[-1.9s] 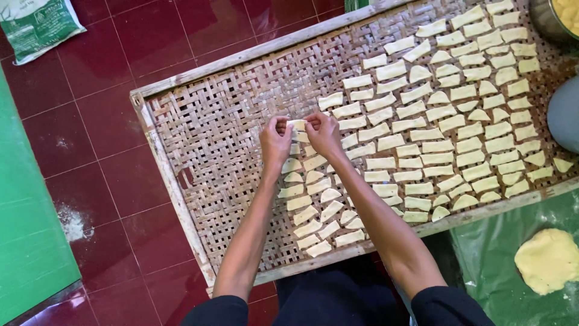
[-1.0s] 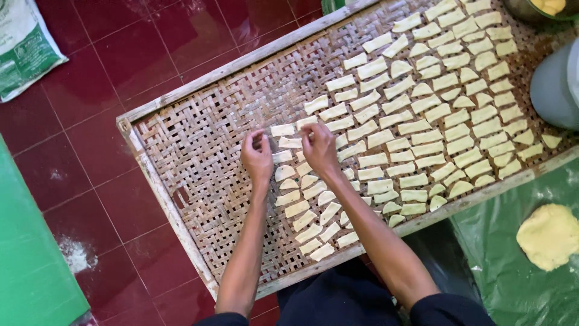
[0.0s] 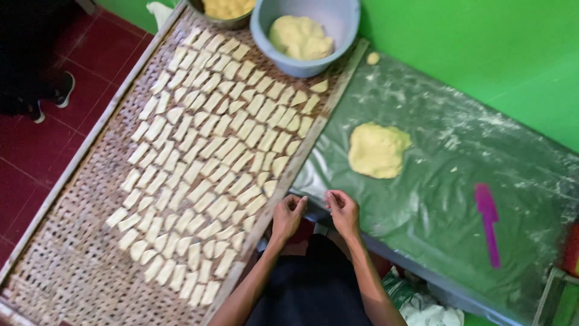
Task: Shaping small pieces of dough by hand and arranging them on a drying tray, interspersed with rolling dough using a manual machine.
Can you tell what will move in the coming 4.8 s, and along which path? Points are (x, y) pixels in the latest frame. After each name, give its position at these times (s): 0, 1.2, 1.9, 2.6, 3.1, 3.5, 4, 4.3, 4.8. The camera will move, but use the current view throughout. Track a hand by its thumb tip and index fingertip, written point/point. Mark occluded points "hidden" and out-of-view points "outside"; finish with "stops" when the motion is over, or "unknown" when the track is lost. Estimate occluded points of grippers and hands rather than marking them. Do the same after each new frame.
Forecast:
small rounded dough piece: (373, 58) (373, 58) (384, 96) (386, 171) (373, 181) (352, 184) (337, 179) (335, 188) (340, 189)
left hand: (305, 200)/(303, 209) (402, 157)/(396, 136) (379, 146)/(364, 135) (383, 172)/(379, 186) (377, 177)/(369, 189) (351, 183)/(351, 184) (341, 183)/(335, 187) (343, 195)/(340, 189) (341, 184)/(341, 185)
right hand: (330, 196)/(327, 194) (372, 88)/(383, 79) (374, 104)/(382, 96) (374, 180)/(367, 168) (362, 189)/(353, 172) (341, 188)/(339, 166) (326, 181)/(325, 162) (323, 190)/(325, 170) (327, 192)/(336, 168)

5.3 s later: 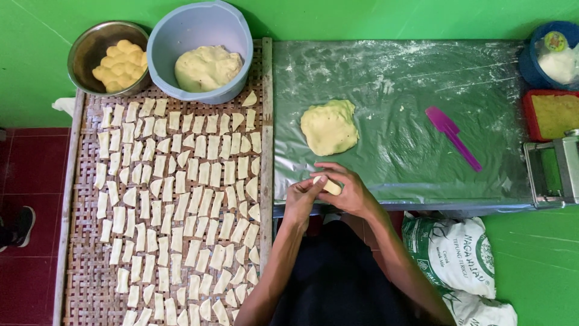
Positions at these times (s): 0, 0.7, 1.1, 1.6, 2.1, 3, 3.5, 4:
small rounded dough piece: (327, 186) (322, 177) (317, 177) (316, 180) (317, 177) (324, 180) stops
left hand: (324, 178)/(326, 181) (330, 178)/(327, 182) (314, 174)/(316, 177) (308, 175)/(310, 178) (314, 177)/(304, 170) (313, 177)/(311, 178) (317, 180)/(314, 181) (317, 179)/(315, 184)
right hand: (315, 196)/(310, 176) (318, 185)/(314, 169) (317, 187)/(313, 171) (321, 190)/(320, 175) (318, 186)/(316, 171) (315, 195)/(314, 170) (317, 193)/(315, 174) (316, 190)/(315, 178)

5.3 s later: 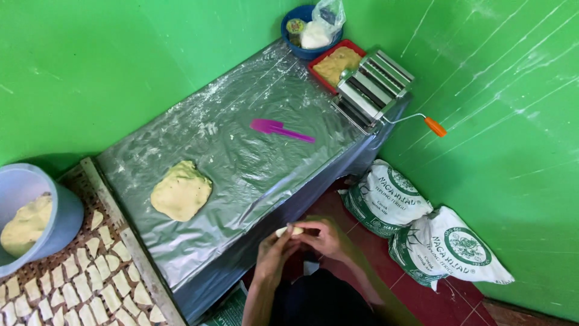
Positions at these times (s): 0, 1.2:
small rounded dough piece: (289, 232) (333, 176)
left hand: (289, 230)/(296, 231) (328, 173)/(329, 177)
right hand: (296, 239)/(290, 225) (338, 179)/(336, 174)

